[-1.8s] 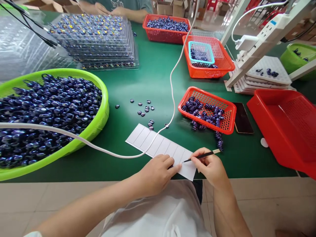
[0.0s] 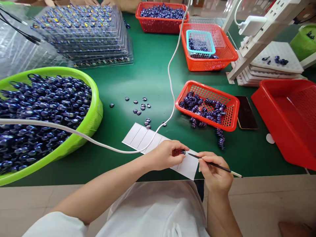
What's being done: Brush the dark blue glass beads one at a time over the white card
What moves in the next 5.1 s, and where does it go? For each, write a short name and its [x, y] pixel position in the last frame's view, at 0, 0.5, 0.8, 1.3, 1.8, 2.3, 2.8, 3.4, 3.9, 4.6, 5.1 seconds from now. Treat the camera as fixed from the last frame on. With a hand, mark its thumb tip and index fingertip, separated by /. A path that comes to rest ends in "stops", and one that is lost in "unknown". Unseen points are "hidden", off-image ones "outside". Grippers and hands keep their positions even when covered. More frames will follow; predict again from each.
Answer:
black tweezers with pale end: [215, 165] [214, 165] [214, 165] [208, 171] [209, 167] [212, 166] [222, 165] [224, 163] [209, 158] [201, 155] [210, 155]
dark blue glass bead: [183, 152] [183, 152] [183, 152] [182, 150] [182, 151] [183, 151] [158, 116] [133, 79] stops
left hand: [183, 156]/[190, 152] [183, 156]/[190, 152] [184, 156]/[190, 152] [183, 156]/[189, 153] [183, 157]/[189, 153] [184, 156]/[189, 154] [160, 135]/[164, 121] [194, 127]/[195, 124] [171, 164]/[182, 162] [170, 175]/[180, 168] [168, 165]/[179, 162]
right hand: [200, 161]/[203, 160] [199, 161]/[201, 160] [199, 160]/[201, 160] [195, 166]/[195, 166] [195, 163]/[196, 161] [198, 162]/[200, 161] [209, 158]/[212, 160] [212, 157]/[215, 158] [198, 156]/[199, 155] [190, 157]/[192, 158] [198, 153]/[200, 155]

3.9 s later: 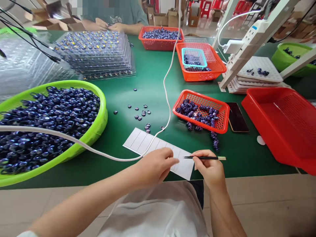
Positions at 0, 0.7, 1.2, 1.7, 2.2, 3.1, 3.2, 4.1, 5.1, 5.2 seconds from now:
black tweezers with pale end: [204, 158] [196, 156] [204, 155] [218, 159] [216, 160] [208, 165] [208, 164] [208, 163] stops
white lined card: [159, 153] [158, 153] [160, 149] stops
left hand: [170, 164]/[180, 163] [168, 175]/[178, 169] [167, 166]/[177, 164] [184, 148]/[187, 148] [186, 153]/[188, 148] [186, 155]/[184, 150] stops
right hand: [194, 157]/[196, 156] [187, 157]/[189, 159] [194, 153]/[196, 155] [207, 153]/[212, 155] [204, 156]/[208, 156] [195, 159]/[197, 158] [194, 159]/[197, 158] [195, 157]/[197, 157] [196, 157]/[199, 157] [197, 157]/[200, 157]

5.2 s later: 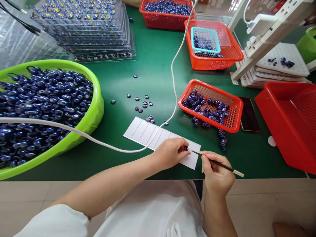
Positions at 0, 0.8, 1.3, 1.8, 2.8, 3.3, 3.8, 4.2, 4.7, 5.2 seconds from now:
black tweezers with pale end: [217, 163] [214, 164] [212, 166] [213, 169] [222, 163] [229, 165] [227, 163] [205, 153] [203, 150] [206, 151]
dark blue glass bead: [186, 148] [186, 148] [185, 148] [186, 148] [164, 116] [154, 102] stops
left hand: [189, 153]/[188, 148] [188, 153]/[188, 149] [188, 152]/[188, 149] [188, 152]/[188, 148] [167, 129]/[171, 120] [196, 128]/[198, 129] [190, 128]/[191, 130] [169, 167]/[180, 163] [171, 167]/[181, 160] [171, 166]/[181, 160]
right hand: [202, 157]/[206, 157] [199, 157]/[201, 157] [198, 159]/[200, 158] [198, 161]/[200, 160] [209, 157]/[212, 158] [217, 157]/[220, 159] [214, 156]/[218, 157] [194, 152]/[195, 152] [192, 150]/[194, 151] [195, 151]/[198, 152]

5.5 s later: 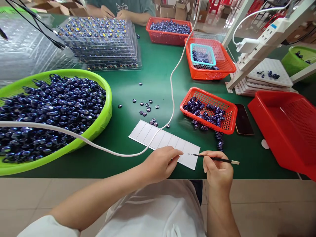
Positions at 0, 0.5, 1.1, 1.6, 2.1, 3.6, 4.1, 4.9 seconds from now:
black tweezers with pale end: [215, 159] [219, 162] [214, 164] [213, 164] [213, 165] [210, 165] [220, 167] [221, 165]
dark blue glass bead: hidden [187, 150] [186, 150] [186, 151] [185, 151] [185, 151] [169, 137] [146, 118]
left hand: [176, 157]/[183, 156] [190, 155]/[192, 150] [188, 155]/[192, 152] [187, 155]/[192, 152] [186, 156]/[192, 153] [187, 157]/[192, 154] [169, 134]/[176, 124] [193, 132]/[196, 130]
right hand: [205, 155]/[209, 157] [207, 156]/[211, 158] [200, 160]/[203, 160] [199, 159]/[202, 160] [199, 159]/[201, 159] [197, 161]/[200, 159] [207, 160]/[210, 160] [209, 159]/[212, 159]

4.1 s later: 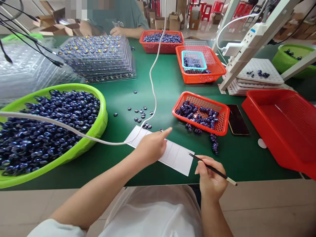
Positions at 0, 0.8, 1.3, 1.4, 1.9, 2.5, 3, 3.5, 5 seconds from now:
black tweezers with pale end: [213, 169] [214, 167] [214, 166] [213, 167] [196, 157] [194, 156] [196, 158] [212, 163] [207, 170]
dark blue glass bead: [163, 142] [140, 124] stops
left hand: [163, 139]/[169, 128] [187, 135]/[191, 133] [189, 135]/[189, 136] [189, 136]/[190, 137] [161, 170]/[169, 171] [165, 178]/[175, 168] [164, 175]/[174, 168] [178, 157]/[184, 155] [186, 159]/[183, 153]
right hand: [200, 163]/[203, 163] [202, 162]/[205, 161] [204, 161]/[207, 161] [201, 162]/[204, 162] [185, 158]/[188, 159] [183, 156]/[187, 158] [187, 158]/[190, 159] [202, 158]/[207, 159] [193, 164]/[196, 163]

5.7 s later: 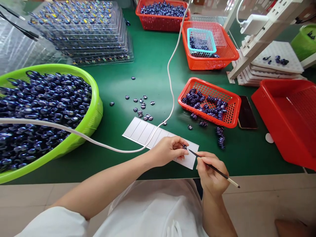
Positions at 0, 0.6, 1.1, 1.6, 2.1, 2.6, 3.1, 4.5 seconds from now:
black tweezers with pale end: [214, 168] [213, 165] [219, 164] [219, 162] [200, 153] [197, 152] [213, 154] [212, 163]
dark blue glass bead: [190, 127] [190, 127] [190, 127] [190, 128] hidden hidden hidden [184, 145]
left hand: [192, 154]/[188, 147] [190, 153]/[188, 147] [177, 131]/[180, 117] [189, 128]/[191, 129] [164, 166]/[177, 164] [164, 169]/[176, 163] [168, 160]/[177, 158] [188, 150]/[188, 144]
right hand: [198, 161]/[202, 161] [198, 159]/[202, 158] [205, 157]/[210, 158] [206, 156]/[211, 156] [190, 154]/[191, 154] [186, 153]/[188, 154] [203, 152]/[206, 153] [198, 157]/[201, 156]

